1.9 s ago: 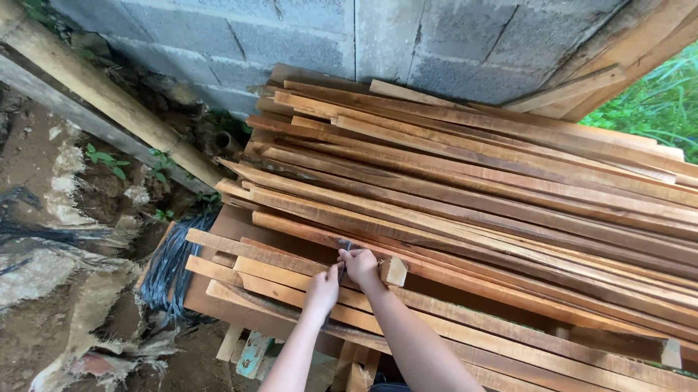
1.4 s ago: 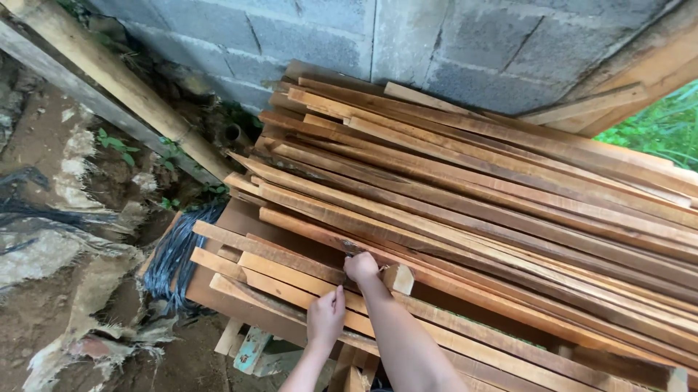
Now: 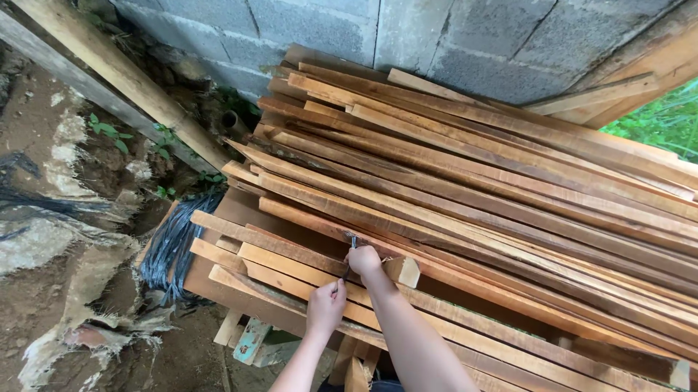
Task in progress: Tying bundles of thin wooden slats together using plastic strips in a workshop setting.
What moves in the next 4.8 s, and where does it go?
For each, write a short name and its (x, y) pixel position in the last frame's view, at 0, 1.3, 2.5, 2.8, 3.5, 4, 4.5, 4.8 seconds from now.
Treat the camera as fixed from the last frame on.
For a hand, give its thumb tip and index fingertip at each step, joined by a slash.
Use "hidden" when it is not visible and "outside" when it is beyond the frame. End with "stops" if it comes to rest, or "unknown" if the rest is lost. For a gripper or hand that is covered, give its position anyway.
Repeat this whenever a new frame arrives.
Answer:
left hand: (341, 284)/(336, 304) (335, 283)/(336, 303) (320, 277)/(325, 286) (334, 241)/(334, 244) (336, 259)/(338, 256) (344, 257)/(341, 257) (340, 255)/(342, 253) (345, 255)/(348, 254)
right hand: (351, 255)/(346, 263) (344, 257)/(350, 261) (346, 245)/(352, 245) (335, 257)/(336, 257) (345, 247)/(342, 257) (350, 244)/(345, 254) (350, 253)/(358, 241) (351, 256)/(344, 248)

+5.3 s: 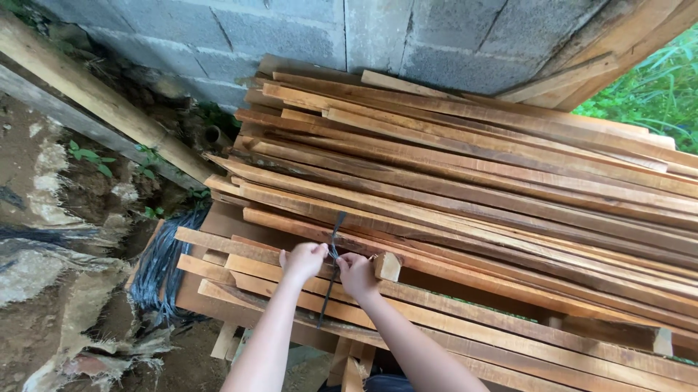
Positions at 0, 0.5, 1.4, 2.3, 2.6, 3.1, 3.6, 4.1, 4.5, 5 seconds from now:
left hand: (325, 244)/(327, 251) (339, 253)/(334, 256) (326, 247)/(327, 250) (331, 243)/(329, 245) (337, 260)/(331, 260) (337, 257)/(330, 264) (335, 259)/(330, 263) (334, 262)/(334, 259) (325, 261)/(330, 259) (332, 265)/(333, 260)
right hand: (339, 261)/(338, 261) (338, 260)/(340, 264) (339, 266)/(340, 264) (336, 246)/(333, 260) (337, 238)/(331, 245) (341, 236)/(334, 243) (337, 237)/(331, 242) (337, 262)/(340, 268) (340, 261)/(342, 269) (335, 252)/(336, 253)

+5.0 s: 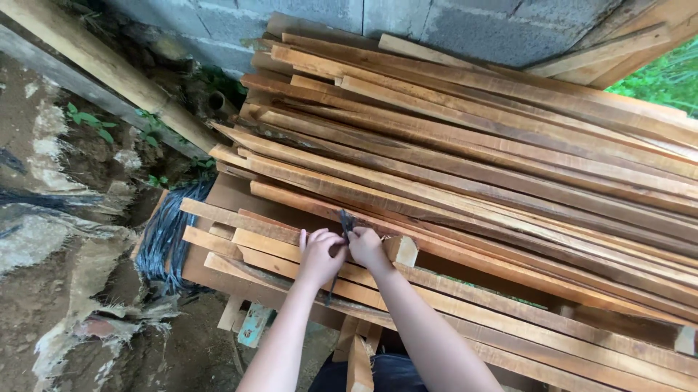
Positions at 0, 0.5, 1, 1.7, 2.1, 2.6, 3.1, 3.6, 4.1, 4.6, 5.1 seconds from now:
left hand: (344, 249)/(345, 244) (349, 248)/(344, 244) (348, 243)/(343, 243) (346, 236)/(341, 241) (339, 239)/(343, 244) (346, 263)/(346, 267) (339, 232)/(342, 244) (343, 264)/(352, 257) (344, 265)/(352, 265) (333, 224)/(334, 233) (339, 221)/(333, 227)
right hand: (346, 235)/(348, 236) (355, 208)/(348, 212) (359, 175)/(346, 176) (347, 238)/(352, 245) (348, 233)/(346, 242) (347, 230)/(352, 239) (347, 233)/(348, 241) (349, 233)/(351, 241) (352, 226)/(355, 232) (337, 226)/(342, 239) (348, 231)/(345, 221)

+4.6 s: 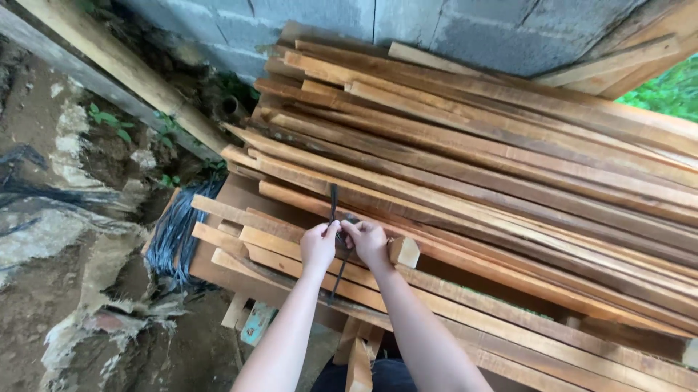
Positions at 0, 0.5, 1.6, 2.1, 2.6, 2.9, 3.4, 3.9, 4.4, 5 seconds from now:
left hand: (337, 222)/(339, 231) (343, 219)/(337, 225) (334, 238)/(335, 238) (340, 237)/(340, 238) (344, 241)/(343, 242) (345, 240)/(347, 242) (345, 237)/(345, 238) (346, 237)/(346, 237) (349, 231)/(346, 235) (351, 223)/(347, 223)
right hand: (342, 225)/(347, 238) (352, 230)/(350, 220) (350, 228)/(346, 237) (349, 235)/(354, 227) (354, 246)/(347, 236) (351, 241)/(352, 243) (356, 241)/(354, 229) (339, 251)/(352, 234) (354, 245)/(362, 245) (354, 262)/(358, 264)

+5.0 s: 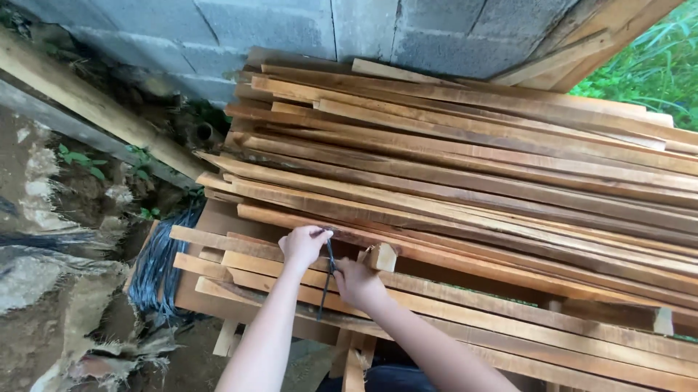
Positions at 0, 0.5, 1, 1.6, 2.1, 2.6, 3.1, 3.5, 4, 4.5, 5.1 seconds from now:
black plastic strip: (330, 262) (330, 258) (331, 252) (316, 262) stops
bundle of wooden slats: (464, 321) (464, 321) (464, 321) (464, 321) (455, 324) (458, 320) (447, 313) (442, 311) (447, 298) stops
left hand: (329, 236)/(325, 236) (329, 248)/(328, 245) (330, 251)/(329, 252) (321, 251)/(303, 234) (283, 285)/(299, 288) (287, 286)/(298, 292) (317, 290)/(298, 272) (319, 291)/(299, 273) (305, 316)/(293, 289) (162, 304)/(159, 285) (161, 302)/(169, 286)
right hand: (335, 274)/(340, 275) (336, 231)/(329, 239) (334, 227)/(328, 234) (321, 247)/(334, 219) (302, 258)/(339, 260) (298, 258)/(335, 263) (322, 311)/(327, 269) (326, 312)/(328, 272) (328, 298)/(326, 266) (190, 315)/(211, 304) (182, 278)/(191, 280)

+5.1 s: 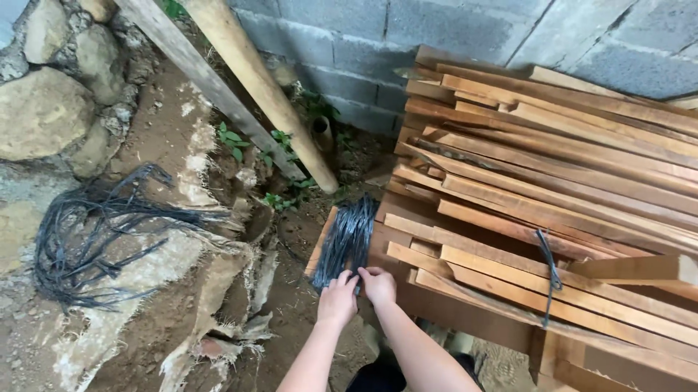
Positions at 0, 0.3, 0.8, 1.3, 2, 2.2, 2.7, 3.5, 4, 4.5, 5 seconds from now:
bundle of wooden slats: (643, 318) (643, 318) (643, 318) (643, 318) (646, 323) (649, 325) (646, 323) (677, 337) (684, 337) outside outside
black plastic strip: (358, 277) (366, 273) (374, 291) (525, 286) outside outside (697, 349) outside outside outside outside
left hand: (352, 294)/(356, 278) (355, 296)/(354, 270) (355, 295)/(349, 268) (378, 287)/(370, 273) (581, 323)/(565, 283) (586, 326)/(562, 283) (569, 327)/(545, 280) (665, 364)/outside (664, 356)/outside (671, 362)/outside outside
right hand: (362, 271)/(365, 274) (369, 271)/(368, 274) (382, 298)/(379, 293) (531, 295)/(522, 296) outside outside (697, 357)/(696, 341) outside outside outside outside

